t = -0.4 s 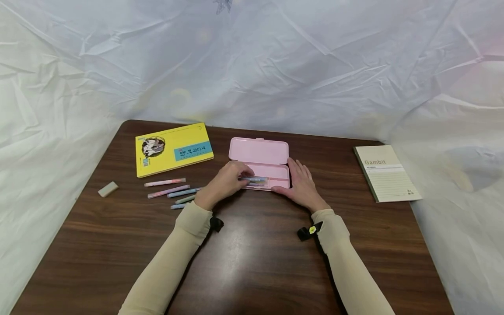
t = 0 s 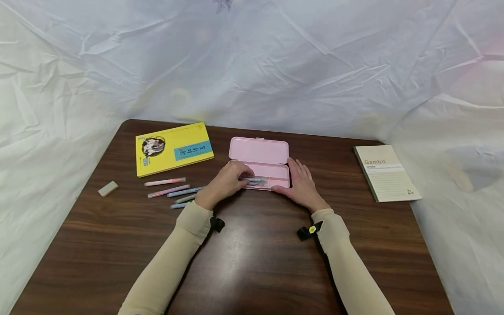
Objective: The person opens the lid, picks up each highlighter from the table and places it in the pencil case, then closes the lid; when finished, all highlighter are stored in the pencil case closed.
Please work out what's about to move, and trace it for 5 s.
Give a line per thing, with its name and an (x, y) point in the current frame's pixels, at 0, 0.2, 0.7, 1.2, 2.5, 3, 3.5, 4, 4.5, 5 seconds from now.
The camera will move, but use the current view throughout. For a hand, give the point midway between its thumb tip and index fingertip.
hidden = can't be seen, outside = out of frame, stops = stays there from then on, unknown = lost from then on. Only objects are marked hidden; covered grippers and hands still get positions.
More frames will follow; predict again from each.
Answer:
pink-purple highlighter: (169, 191) (169, 191) (169, 191) (169, 191) (170, 191) (170, 189) (172, 183) (191, 176) (225, 167) (248, 168)
left hand: (252, 179) (252, 179) (252, 179) (226, 178) (157, 192) (157, 191) (160, 185) (181, 177) (217, 168) (242, 167)

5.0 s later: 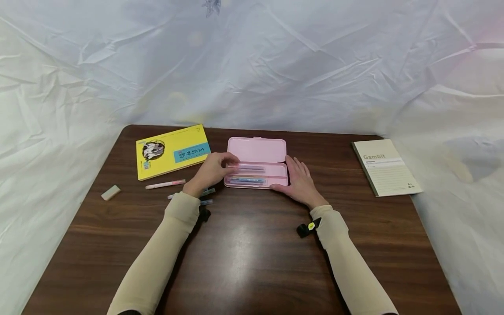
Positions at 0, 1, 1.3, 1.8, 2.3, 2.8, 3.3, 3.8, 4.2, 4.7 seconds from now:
pink-purple highlighter: (245, 167) (259, 168) stops
left hand: (239, 167) (253, 167) (254, 167) (249, 165) (221, 168) (174, 175) (160, 181) (161, 183) stops

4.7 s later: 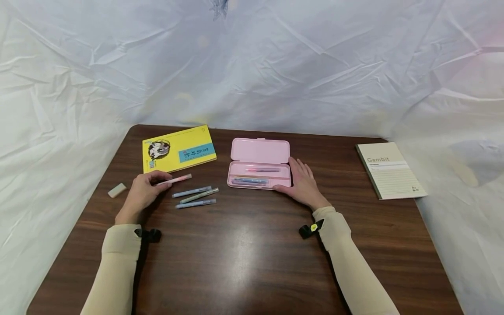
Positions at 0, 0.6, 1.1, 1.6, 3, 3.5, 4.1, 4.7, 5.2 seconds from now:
peach highlighter: (172, 180) (194, 169) (219, 162) (235, 162) (254, 174) stops
left hand: (169, 181) (192, 169) (217, 163) (235, 163) (255, 170) (246, 166) (200, 163) (185, 182) (181, 190)

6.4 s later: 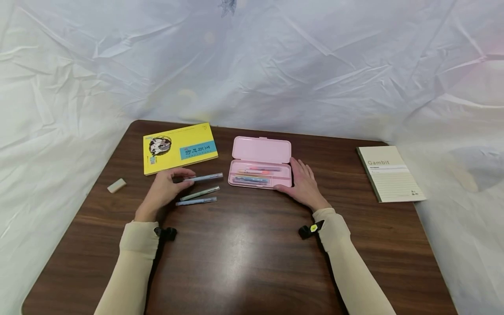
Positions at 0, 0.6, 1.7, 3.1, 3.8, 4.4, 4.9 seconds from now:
blue highlighter: (203, 178) (224, 167) (257, 166) (261, 169) stops
left hand: (193, 180) (216, 168) (249, 166) (246, 166) (211, 170) (194, 189) (194, 191)

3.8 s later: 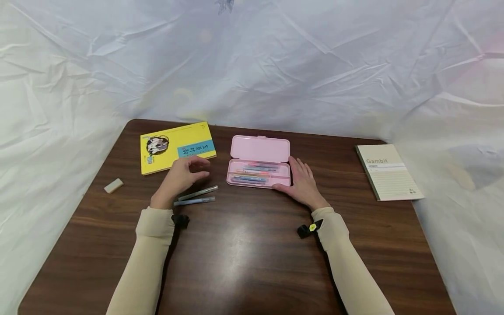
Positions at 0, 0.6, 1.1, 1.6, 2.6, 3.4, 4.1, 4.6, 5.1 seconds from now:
green highlighter: (198, 192) (198, 192) (199, 193) (200, 186) (223, 163) (257, 164) (265, 165) stops
left hand: (209, 170) (192, 188) (193, 191) (195, 186) (221, 163) (253, 163) (263, 165) stops

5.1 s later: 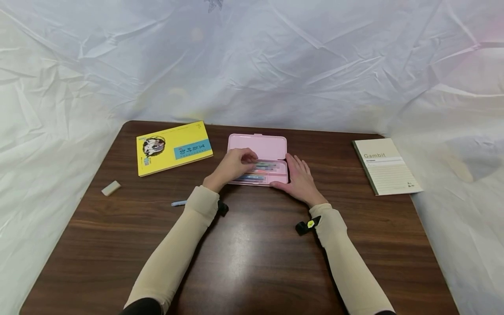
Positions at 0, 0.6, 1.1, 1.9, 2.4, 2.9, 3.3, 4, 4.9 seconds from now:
blue highlighter: (191, 202) (191, 202) (191, 202) (191, 202) (193, 201) (193, 200) (193, 195) (196, 191) (215, 173)
left hand: (258, 163) (227, 179) (201, 196) (188, 203) (189, 200) (189, 197) (189, 196) (191, 192) (214, 173)

